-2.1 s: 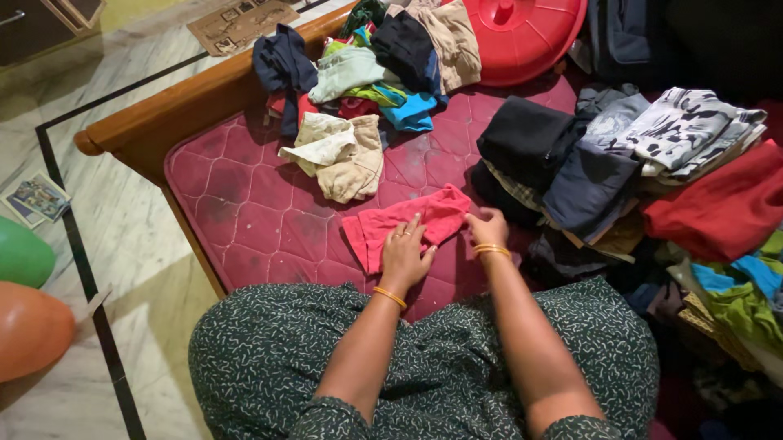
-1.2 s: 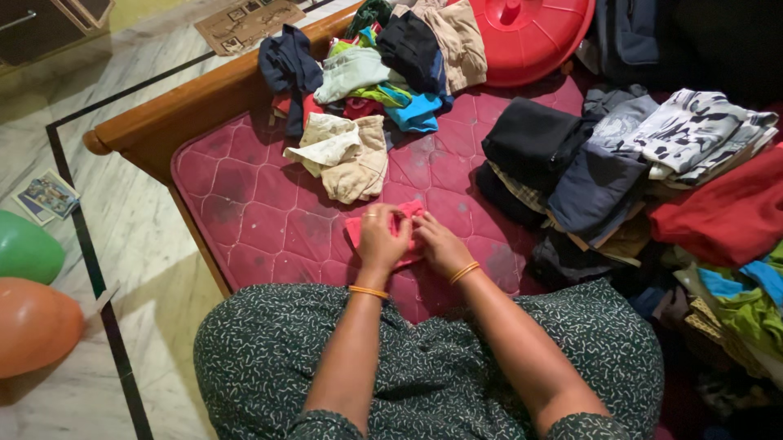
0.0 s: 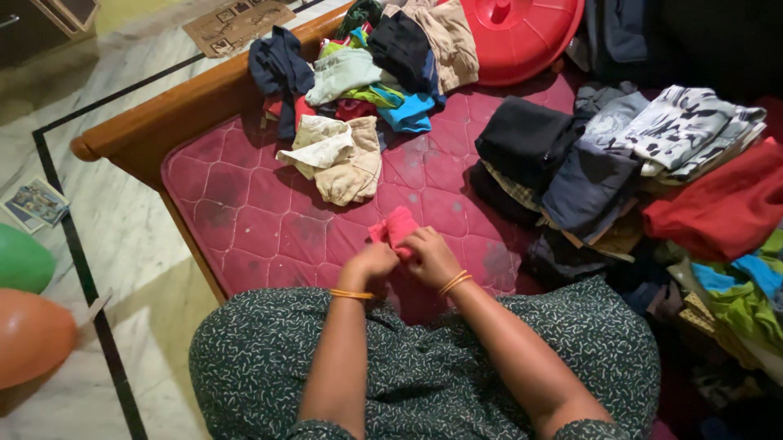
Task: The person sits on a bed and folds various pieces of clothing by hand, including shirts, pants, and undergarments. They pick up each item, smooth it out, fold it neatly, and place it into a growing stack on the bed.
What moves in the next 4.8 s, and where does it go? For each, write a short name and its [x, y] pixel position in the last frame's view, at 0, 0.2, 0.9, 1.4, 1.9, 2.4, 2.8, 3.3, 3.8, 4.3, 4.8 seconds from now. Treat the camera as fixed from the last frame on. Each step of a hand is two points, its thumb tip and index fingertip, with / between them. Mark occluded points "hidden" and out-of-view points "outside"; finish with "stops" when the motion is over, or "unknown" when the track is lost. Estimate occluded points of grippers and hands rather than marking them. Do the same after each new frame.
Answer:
small pink-red garment: [396, 230] [392, 230] [425, 235] [715, 200] [766, 189] [735, 211] stops
beige shorts: [351, 169] [351, 169] [351, 169] [351, 169] [351, 169] [351, 169] [345, 165] [369, 181] [442, 223] [455, 253] [451, 225]
small off-white shorts: [316, 145] [316, 145] [316, 145] [316, 145] [316, 145] [316, 145] [316, 145] [316, 166] [395, 242] stops
left hand: [395, 258]/[393, 260] [390, 231]/[363, 231] [419, 222]/[403, 208] [435, 251]/[431, 241] [435, 245]/[430, 239] [437, 246]/[431, 243] [330, 197]/[299, 193] [356, 202]/[360, 207] [434, 231]/[429, 192] [391, 234]/[397, 227] [450, 228]/[458, 205]
right hand: [405, 258]/[400, 247] [401, 277]/[394, 254] [426, 240]/[432, 234] [729, 208]/[766, 193] [759, 193]/outside [612, 180]/[621, 177] [439, 271]/[436, 253] [426, 237]/[421, 206] [457, 211]/[453, 195] [511, 231]/[507, 213] [470, 197]/[463, 194]

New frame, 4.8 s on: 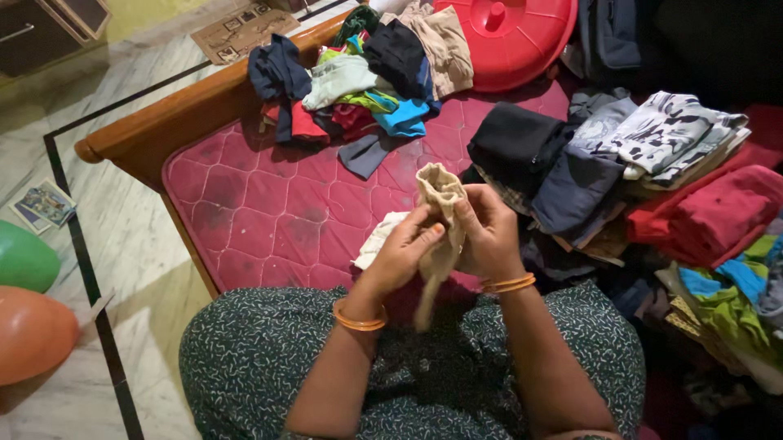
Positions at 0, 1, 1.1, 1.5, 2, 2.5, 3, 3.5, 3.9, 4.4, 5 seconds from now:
beige shorts: [440, 226] [415, 244] [429, 244] [514, 221] [497, 172] [438, 231] [430, 233] [437, 234] [432, 232] [425, 234] [444, 232]
small off-white shorts: [380, 240] [380, 240] [380, 240] [406, 247] [306, 224] stops
left hand: [440, 229]/[448, 207] [414, 222]/[399, 195] [412, 216]/[392, 181] [411, 278]/[411, 232] [353, 208]/[338, 201] [391, 235]/[369, 229] [382, 232]/[375, 206] [404, 235]/[407, 217] [419, 247]/[408, 227] [422, 241]/[406, 223] [447, 262]/[446, 232]
right hand: [458, 199]/[452, 197] [423, 254]/[415, 220] [457, 235]/[443, 208] [526, 201]/[527, 190] [475, 202]/[481, 192] [438, 275]/[431, 254] [419, 256]/[415, 243] [433, 233]/[440, 216] [426, 232]/[438, 228] [421, 243]/[428, 241] [454, 225]/[465, 218]

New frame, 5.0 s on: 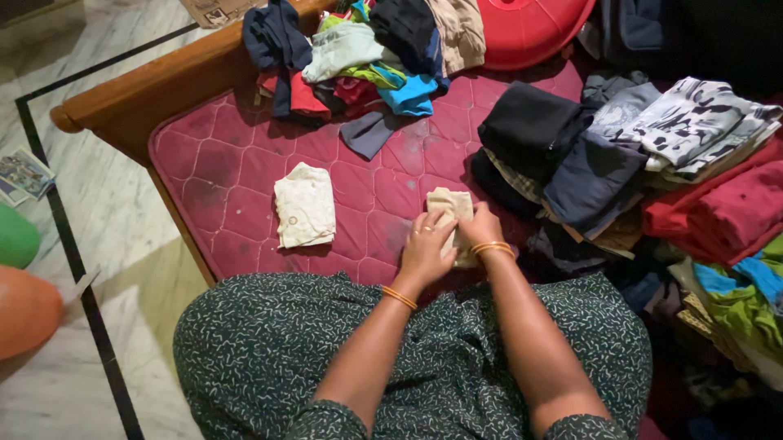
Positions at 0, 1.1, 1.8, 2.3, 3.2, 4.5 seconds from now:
beige shorts: [451, 220] [474, 194] [417, 218] [703, 148] outside [742, 188]
small off-white shorts: [305, 207] [305, 207] [305, 207] [305, 207] [305, 207] [438, 196]
left hand: [453, 251]/[453, 221] [436, 219]/[447, 226] [384, 200]/[425, 194] [460, 250]/[458, 239] [459, 256]/[460, 238] [431, 232]/[418, 202]
right hand: [460, 212]/[471, 205] [476, 218]/[495, 186] [428, 224]/[421, 230] [714, 177]/[708, 178] [776, 183]/outside [424, 214]/[436, 203]

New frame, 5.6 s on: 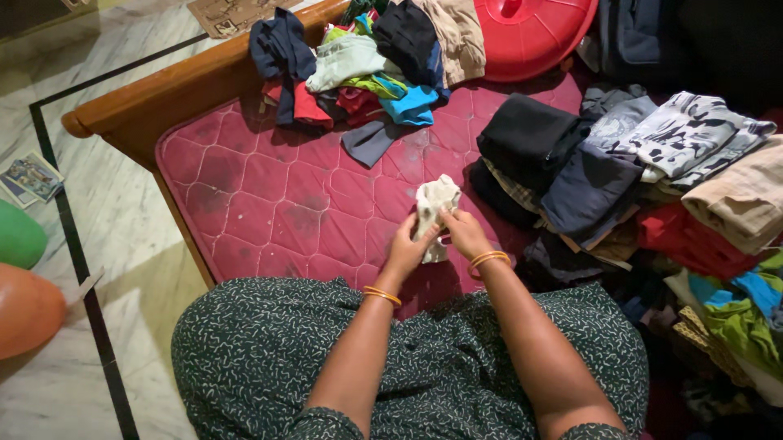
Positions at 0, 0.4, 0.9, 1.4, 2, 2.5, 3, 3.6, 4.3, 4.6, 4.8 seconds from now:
small off-white shorts: [436, 210] [437, 224] [435, 230] [446, 225] [440, 225] [442, 248] [442, 198] [453, 238] [440, 239] [433, 240] [426, 245]
left hand: [431, 227]/[424, 215] [386, 212]/[385, 209] [390, 220]/[388, 219] [418, 220]/[417, 206] [433, 219]/[434, 204] [382, 229]/[384, 230] [442, 222]/[442, 201] [424, 227]/[418, 206] [411, 218]/[411, 213] [405, 211]/[404, 202] [419, 220]/[422, 208]
right hand: [440, 209]/[435, 220] [479, 206]/[474, 210] [459, 245]/[458, 237] [423, 236]/[423, 210] [437, 222]/[433, 209] [520, 234]/[519, 230] [450, 200]/[459, 196] [476, 191]/[486, 176] [467, 241]/[466, 230] [463, 227]/[460, 213] [449, 258]/[444, 230]

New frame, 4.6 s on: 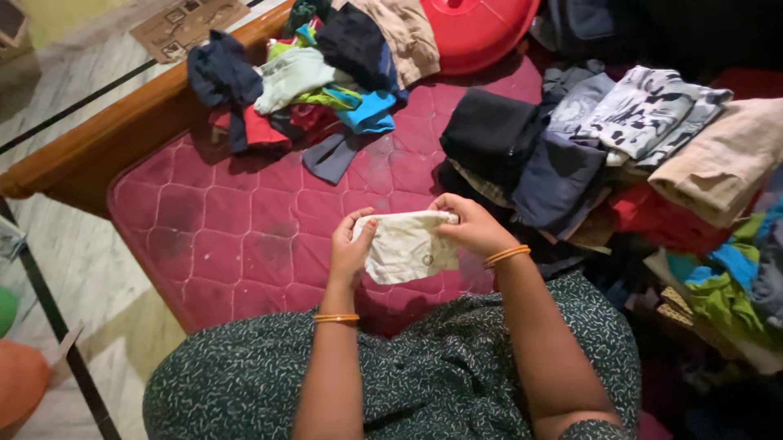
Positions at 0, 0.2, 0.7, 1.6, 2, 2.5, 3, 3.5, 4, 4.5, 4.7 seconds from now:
small off-white shorts: [406, 246] [400, 253] [470, 153] [502, 113] stops
green patterned shorts: [306, 12] [306, 12] [306, 12] [306, 12] [306, 12] [306, 12] [306, 12] [306, 12] [306, 12] [339, 47] [320, 51]
heap of mixed unfolded clothes: [328, 71] [328, 71] [328, 71] [328, 71] [347, 80] [338, 84] [350, 84] [311, 147] [259, 172] stops
left hand: [376, 220]/[373, 210] [390, 228]/[391, 214] [370, 246]/[365, 228] [396, 238]/[373, 223] [407, 251]/[379, 230] [409, 251]/[378, 233] [412, 252]/[380, 231] [409, 260]/[379, 235] [406, 266]/[380, 238] [406, 263]/[378, 244] [417, 262]/[389, 247]
right hand: [434, 231]/[430, 216] [423, 264]/[416, 235] [511, 176]/[503, 154] [388, 156]/[394, 138] [370, 82]/[390, 24] [379, 110]/[386, 77] [375, 43]/[403, 23] [347, 114]/[372, 99] [311, 75]/[330, 72] [334, 98]/[336, 64] [345, 99]/[337, 68]

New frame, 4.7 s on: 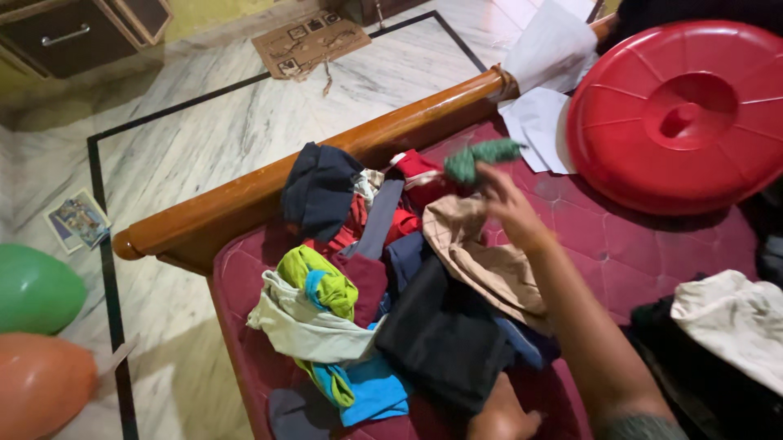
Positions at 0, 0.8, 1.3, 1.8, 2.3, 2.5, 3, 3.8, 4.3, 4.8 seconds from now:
green patterned shorts: [477, 159] outside [545, 405] outside [528, 435] [525, 411] outside outside outside [531, 434]
left hand: [528, 427]/[486, 380] [504, 386]/[480, 379] [506, 413]/[495, 387] [494, 418]/[500, 391] [458, 385]/[455, 370] [428, 373]/[422, 363] outside/[515, 401] outside/[437, 437] outside outside/[477, 434]
right hand: [484, 210]/[481, 170] outside outside/[542, 415] outside/[537, 409] [584, 417]/[579, 391] [610, 412]/[612, 386] outside/[550, 420] outside [590, 414]/[599, 398] outside

